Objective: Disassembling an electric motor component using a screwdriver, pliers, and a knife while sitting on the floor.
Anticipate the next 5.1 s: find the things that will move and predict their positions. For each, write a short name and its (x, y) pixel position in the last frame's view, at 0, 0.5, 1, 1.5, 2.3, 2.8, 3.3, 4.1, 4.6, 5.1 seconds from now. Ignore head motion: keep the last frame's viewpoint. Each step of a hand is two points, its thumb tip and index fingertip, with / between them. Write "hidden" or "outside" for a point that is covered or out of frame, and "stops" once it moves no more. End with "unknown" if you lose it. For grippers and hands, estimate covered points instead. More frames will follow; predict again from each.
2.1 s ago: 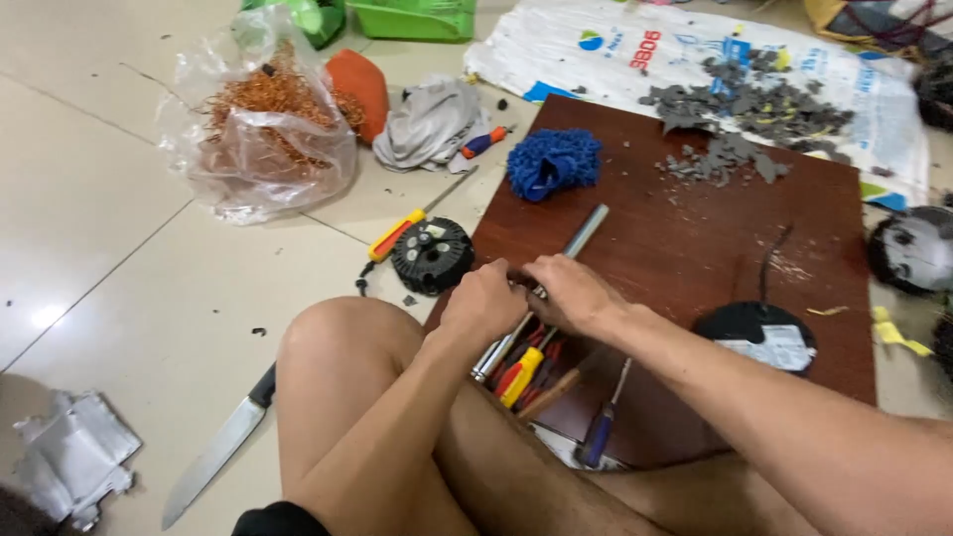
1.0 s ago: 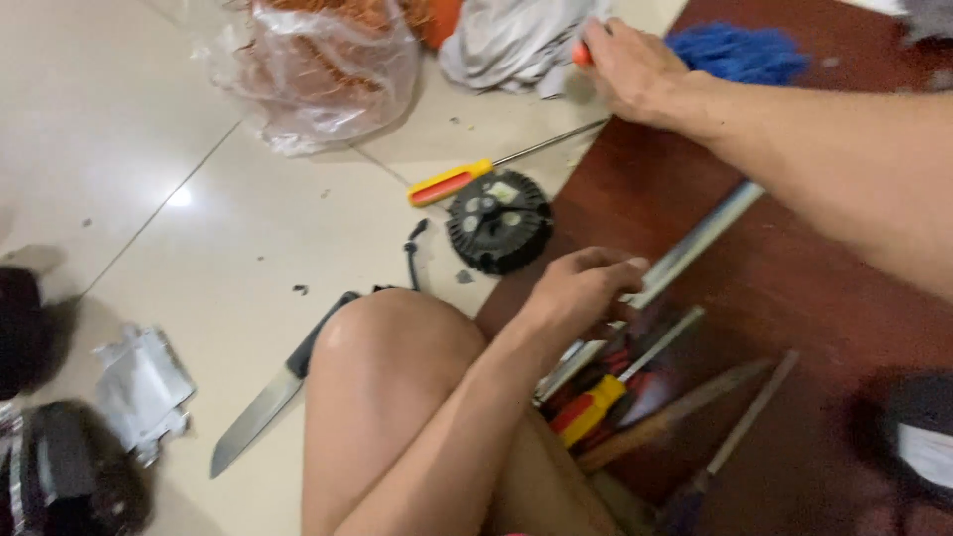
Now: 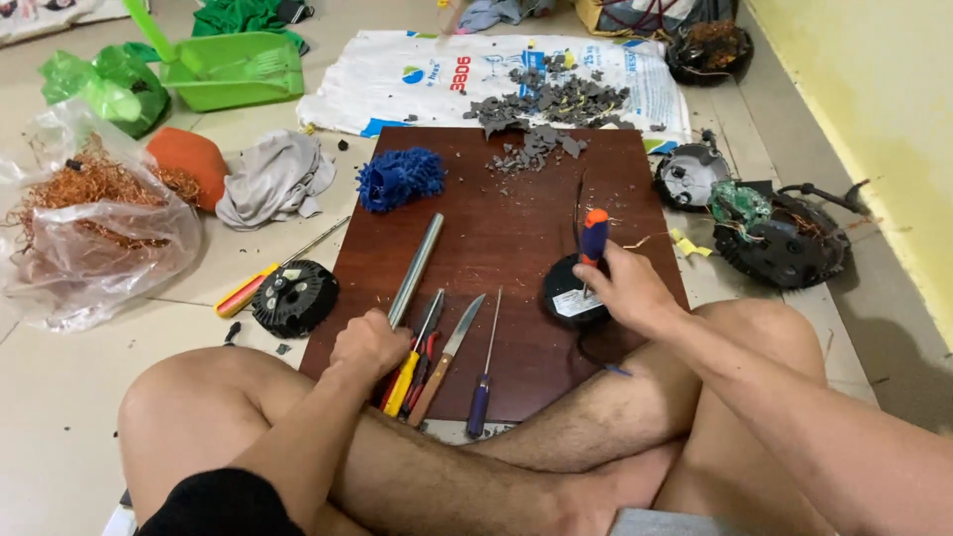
shiny metal pipe: (399, 305) (465, 310) (493, 377) (491, 380) (473, 385) (478, 292) (474, 263) (453, 184) (472, 226) (443, 306)
blue and orange screwdriver: (593, 246) (609, 222) (609, 251) (606, 232) (553, 224) (534, 223) (528, 214) (530, 209) (519, 219) (580, 184)
left hand: (397, 336)/(378, 336) (471, 301)/(477, 307) (522, 358)/(507, 366) (521, 362)/(495, 357) (491, 368)/(474, 370) (492, 283)/(480, 283) (486, 257)/(471, 257) (463, 167)/(450, 171) (482, 213)/(471, 216) (460, 302)/(443, 298)
right hand: (576, 272)/(589, 264) (591, 243)/(609, 245) (588, 274)/(610, 278) (586, 248)/(593, 248) (538, 249)/(557, 239) (531, 262)/(550, 247) (534, 250)/(549, 248) (535, 247)/(549, 250) (535, 250)/(546, 250) (586, 217)/(587, 221)

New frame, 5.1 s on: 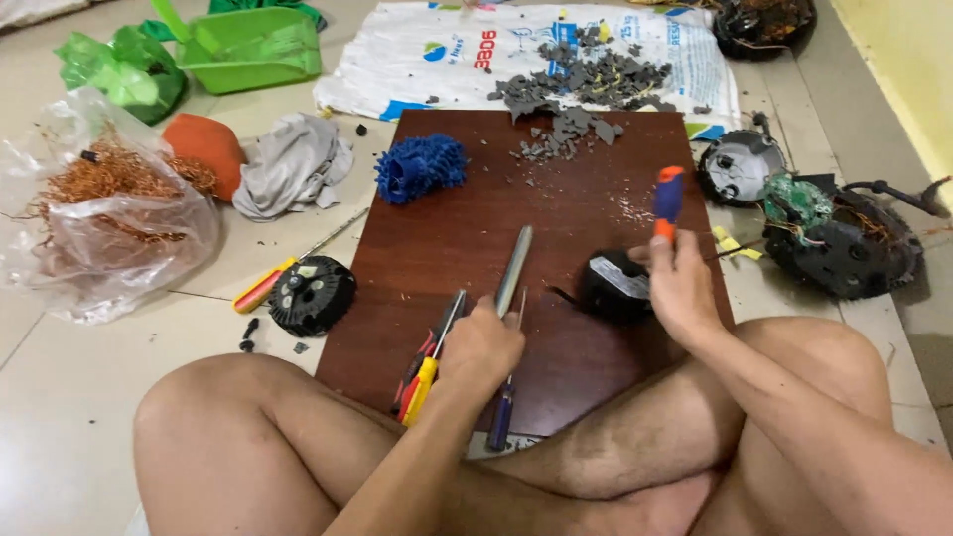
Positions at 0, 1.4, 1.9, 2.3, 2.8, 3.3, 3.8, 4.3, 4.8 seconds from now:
shiny metal pipe: (491, 320) (576, 269) (628, 254) (681, 224) (668, 352) (490, 342) (407, 291) stops
blue and orange screwdriver: (667, 205) (654, 216) (661, 227) (681, 217) (652, 248) (746, 278) (698, 255) (656, 247) (651, 264)
left hand: (511, 318)/(489, 308) (592, 270)/(570, 251) (635, 248)/(616, 240) (673, 231)/(639, 197) (649, 320)/(631, 321) (490, 332)/(476, 309) (403, 305)/(405, 286) (396, 315)/(396, 305) (414, 308)/(403, 300)
right hand: (658, 238)/(655, 239) (624, 257)/(644, 245) (636, 270)/(643, 243) (640, 274)/(630, 259) (631, 298)/(637, 252) (696, 271)/(705, 280) (661, 271)/(670, 281) (676, 262)/(684, 271) (632, 298)/(668, 299)

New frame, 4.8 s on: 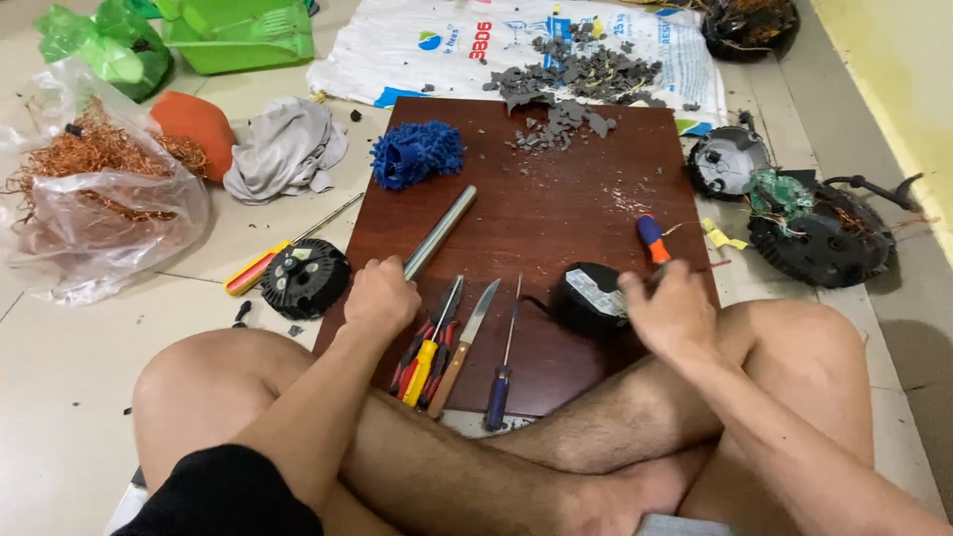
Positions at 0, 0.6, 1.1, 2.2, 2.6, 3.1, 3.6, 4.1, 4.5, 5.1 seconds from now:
round black motor component with white label and cables: (591, 298) (590, 287) (611, 281) (575, 318) (581, 326) (575, 320) (580, 306) stops
shiny metal pipe: (408, 271) (405, 294) stops
blue and orange screwdriver: (652, 240) (611, 148) stops
thin purple-handled screwdriver: (502, 380) (502, 380) (494, 349) (473, 235) (385, 189) (465, 255) (423, 287) (411, 308) (403, 303) (426, 319)
left hand: (408, 287)/(397, 280) (478, 369)/(460, 363) (508, 363)/(495, 348) (399, 156)/(440, 173) (343, 131)/(368, 176) (468, 217)/(477, 233) (435, 260)/(445, 293) (417, 277)/(436, 302) (408, 275)/(426, 304) (440, 289)/(465, 313)
right hand: (625, 280)/(658, 282) (591, 279)/(625, 294) (620, 275)/(647, 272) (607, 281)/(590, 282) (610, 288)/(597, 291) (594, 279)/(601, 282) (584, 272)/(598, 271) stops

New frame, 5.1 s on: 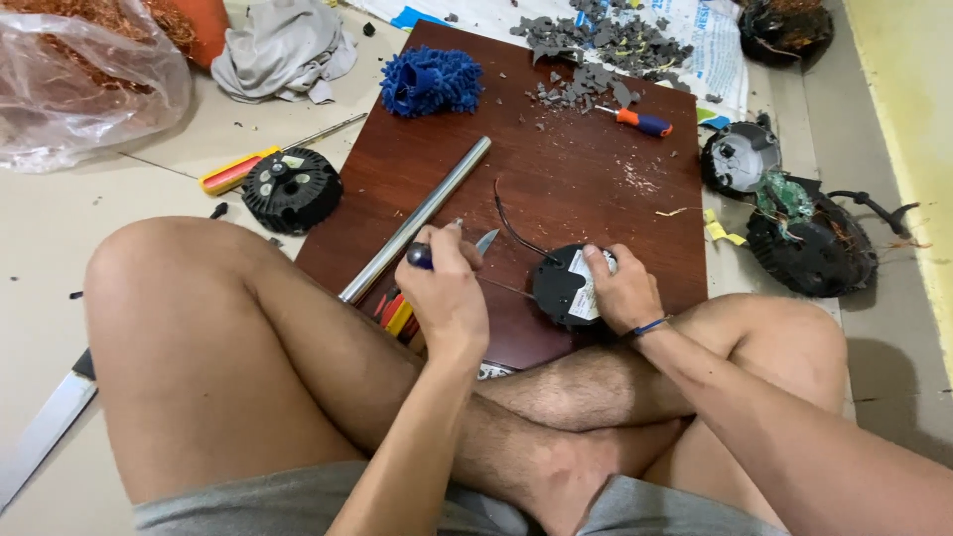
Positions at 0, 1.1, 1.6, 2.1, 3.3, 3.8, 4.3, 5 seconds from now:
round black motor component with white label and cables: (572, 286) (571, 283) (571, 284) (572, 284) (587, 277) (586, 279) (599, 275) (596, 284)
thin purple-handled screwdriver: (429, 259) (448, 254) (437, 238) (491, 217) (400, 235) (360, 226) stops
yellow and red screwdriver: (398, 314) hidden hidden hidden hidden (423, 271) (430, 281) (492, 311)
left hand: (453, 227)/(475, 257) (489, 242)/(484, 253) (481, 228)/(480, 235) (504, 200)/(503, 252) (439, 306)/(412, 300) (436, 309)/(416, 293) (415, 280)/(404, 283) (499, 315)/(485, 309)
right hand: (585, 252)/(594, 256) (582, 249)/(587, 250) (580, 249)/(583, 248) (580, 250)/(583, 249) (587, 251)/(608, 257) (585, 254)/(606, 256) (618, 240)/(606, 276) (597, 257)/(623, 257)

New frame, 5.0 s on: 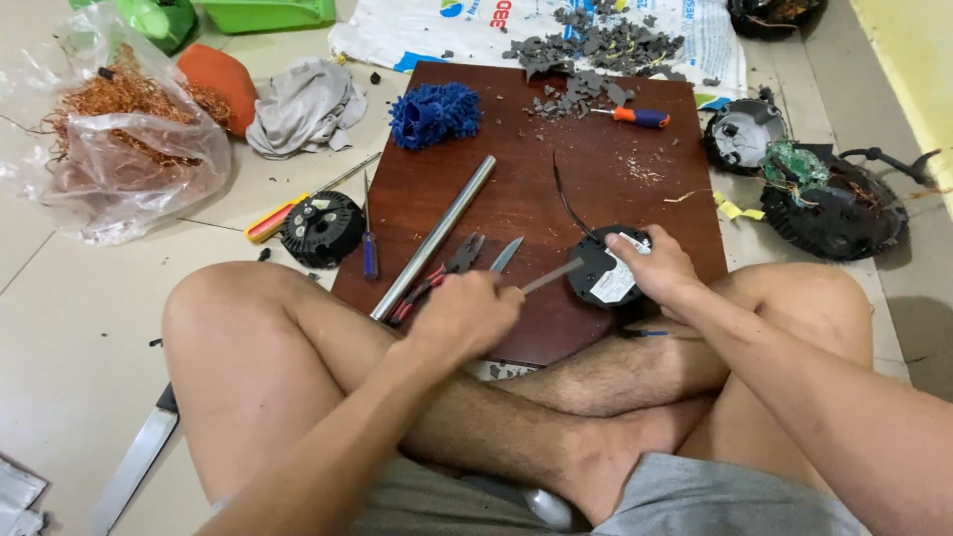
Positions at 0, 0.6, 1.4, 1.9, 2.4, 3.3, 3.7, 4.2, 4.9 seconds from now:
round black motor component with white label and cables: (609, 268) (607, 271) (582, 282) (592, 273) (566, 234) (591, 280) (602, 272) (612, 269) (616, 252)
yellow and red screwdriver: (503, 301) (523, 323) hidden hidden (499, 302) (539, 315) (558, 321) (527, 304) (520, 323)
left hand: (511, 304)/(501, 302) (524, 325)/(532, 323) (557, 348)/(555, 351) (523, 308)/(519, 315) (523, 273)/(517, 293) (560, 323)/(552, 323) (553, 330)/(548, 331) (536, 306)/(533, 315) (523, 330)/(524, 317)
right hand: (604, 241)/(633, 239) (603, 243)/(626, 236) (584, 245)/(593, 250) (590, 227)/(614, 238) (617, 256)/(607, 239) (579, 262)/(602, 248) (601, 254)/(623, 236) (611, 243)/(636, 240) (639, 233)/(633, 252)

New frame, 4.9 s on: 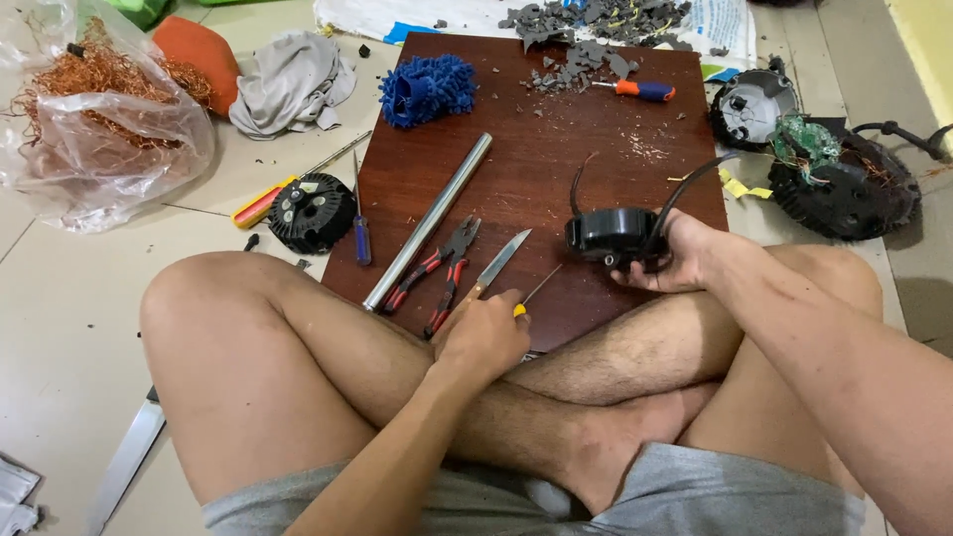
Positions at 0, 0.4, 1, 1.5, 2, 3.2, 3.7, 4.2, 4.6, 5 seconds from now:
round black motor component with white label and cables: (615, 235) (616, 221) (627, 208) (575, 192) (578, 229) (587, 281) (586, 274) (613, 252) (632, 245) (639, 246)
yellow and red screwdriver: (517, 311) (518, 314) (521, 314) (519, 316) (521, 304) hidden hidden (518, 281) (508, 297) (510, 295)
left hand: (520, 319)/(521, 305) (521, 323)/(520, 308) (520, 326)/(520, 312) (511, 336)/(513, 322) (528, 298)/(502, 282) (555, 316)/(553, 290) (540, 298)/(543, 285) (543, 303)/(545, 282) (520, 335)/(506, 307) (517, 335)/(503, 306)
right hand: (638, 216)/(632, 235) (649, 233)/(641, 246) (645, 244)/(639, 244) (605, 177)/(642, 203) (605, 237)/(595, 254) (615, 211)/(567, 258) (608, 214)/(575, 266) (655, 213)/(597, 255) (687, 198)/(608, 241) (707, 199)/(612, 240)

